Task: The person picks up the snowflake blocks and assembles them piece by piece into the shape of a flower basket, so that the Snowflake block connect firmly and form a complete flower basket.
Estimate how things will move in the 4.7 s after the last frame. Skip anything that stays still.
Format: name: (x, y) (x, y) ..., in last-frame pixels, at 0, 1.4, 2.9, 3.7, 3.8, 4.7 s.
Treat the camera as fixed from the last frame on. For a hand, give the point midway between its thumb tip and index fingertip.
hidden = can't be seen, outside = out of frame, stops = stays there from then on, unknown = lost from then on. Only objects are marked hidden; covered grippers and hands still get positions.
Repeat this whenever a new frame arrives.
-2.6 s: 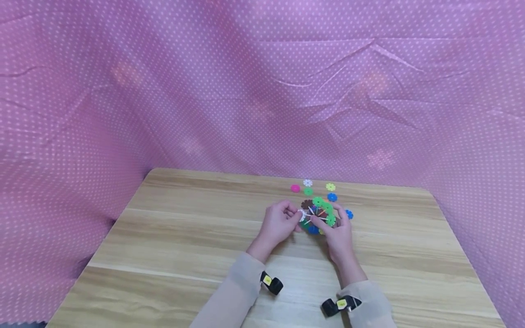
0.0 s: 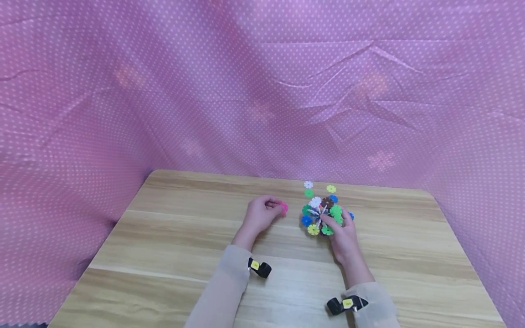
multicolored snowflake block basket: (322, 217) (321, 219) (350, 208) (333, 211) (330, 212) (320, 215)
white snowflake block: (315, 202) (312, 205) (349, 193) (332, 195) (328, 196) (321, 199)
pink snowflake block: (284, 209) (305, 213) (339, 197) (322, 201) (319, 202) (309, 202)
pink snowflake block: hidden hidden (315, 205) (294, 211) (289, 212) (291, 205)
blue snowflake block: hidden hidden (314, 211) (298, 214) (295, 215) (293, 216)
left hand: (280, 207) (302, 213) (310, 207) (294, 213) (290, 214) (288, 207)
right hand: (321, 209) (318, 211) (352, 202) (336, 204) (333, 204) (321, 210)

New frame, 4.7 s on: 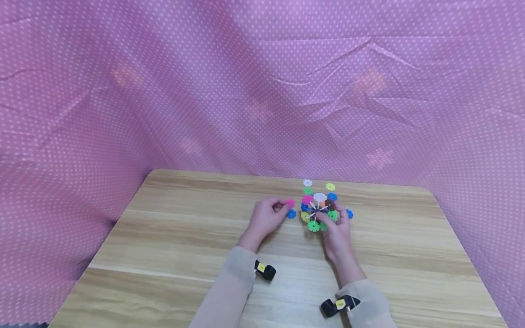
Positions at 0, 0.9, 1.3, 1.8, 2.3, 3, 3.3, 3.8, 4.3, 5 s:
white snowflake block: (320, 197) (322, 197) (321, 198) (323, 197) (322, 197) (331, 201) stops
pink snowflake block: (308, 200) (309, 199) (308, 201) (311, 199) (310, 198) (320, 196) stops
pink snowflake block: (290, 203) (305, 207) (305, 207) (305, 207) (304, 204) (310, 199) stops
blue snowflake block: (291, 214) (291, 214) (291, 214) (291, 214) (291, 215) (296, 205) (302, 207) stops
left hand: (287, 205) (300, 210) (300, 210) (288, 206) (290, 212) (289, 204) (295, 206) (297, 208) (299, 210) (300, 212)

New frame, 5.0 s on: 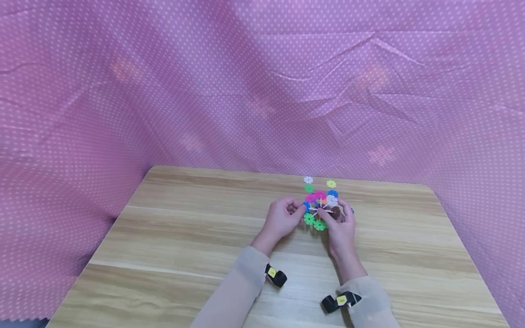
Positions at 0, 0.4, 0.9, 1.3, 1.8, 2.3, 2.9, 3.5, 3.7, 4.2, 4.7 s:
multicolored snowflake block basket: (322, 210) (320, 210) (303, 206) (282, 202) (248, 198) (238, 199) stops
white snowflake block: (331, 200) (330, 200) (316, 202) (294, 198) (261, 193) (250, 193) stops
pink snowflake block: (321, 195) (319, 195) (308, 192) (289, 188) (254, 185) (243, 186) stops
pink snowflake block: (311, 198) (309, 198) (299, 191) (279, 186) (246, 184) (236, 186) stops
blue snowflake block: (306, 207) (305, 206) (291, 195) (271, 189) (238, 188) (227, 189) stops
left hand: (301, 209) (301, 209) (286, 198) (265, 190) (232, 190) (224, 192) (222, 181) (285, 188) (306, 199) (322, 208) (316, 212)
right hand: (321, 203) (319, 204) (309, 207) (286, 201) (251, 203) (241, 202) (262, 197) (325, 199) (340, 202) (331, 216) (328, 220)

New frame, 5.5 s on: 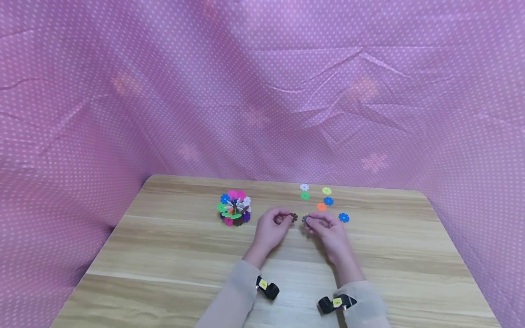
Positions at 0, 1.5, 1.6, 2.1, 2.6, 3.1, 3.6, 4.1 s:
right hand: (305, 218) (303, 216) (303, 216) (303, 216) (301, 216) (325, 213) (345, 213) (338, 216)

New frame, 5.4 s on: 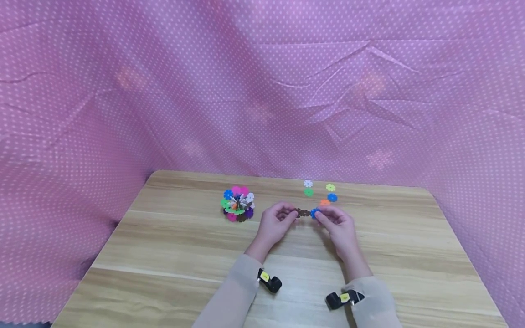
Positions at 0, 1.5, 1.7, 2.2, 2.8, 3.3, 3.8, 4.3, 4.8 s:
brown snowflake block: (299, 212) (297, 221) (296, 225) (292, 224) (290, 224) (289, 224) (289, 225) (291, 225) hidden
blue snowflake block: (315, 213) (311, 213) (307, 215) (300, 213) stops
blue snowflake block: hidden hidden hidden hidden (319, 216) (316, 215) (309, 213) stops

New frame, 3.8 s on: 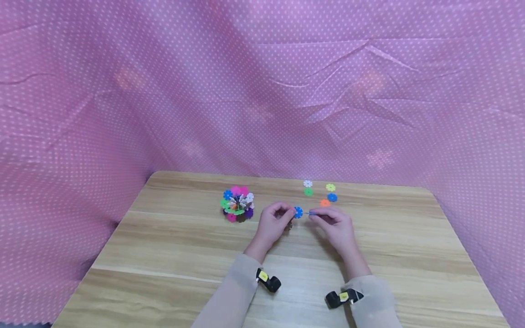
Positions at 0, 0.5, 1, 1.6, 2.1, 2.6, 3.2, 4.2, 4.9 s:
blue snowflake block: (332, 198) (332, 198) (332, 198) (332, 198) (332, 198) (332, 198) (333, 197) (311, 210) (309, 212)
right hand: (308, 214) (305, 215) (305, 216) (303, 220) (311, 209) (330, 197) (328, 198) (310, 208) (309, 210)

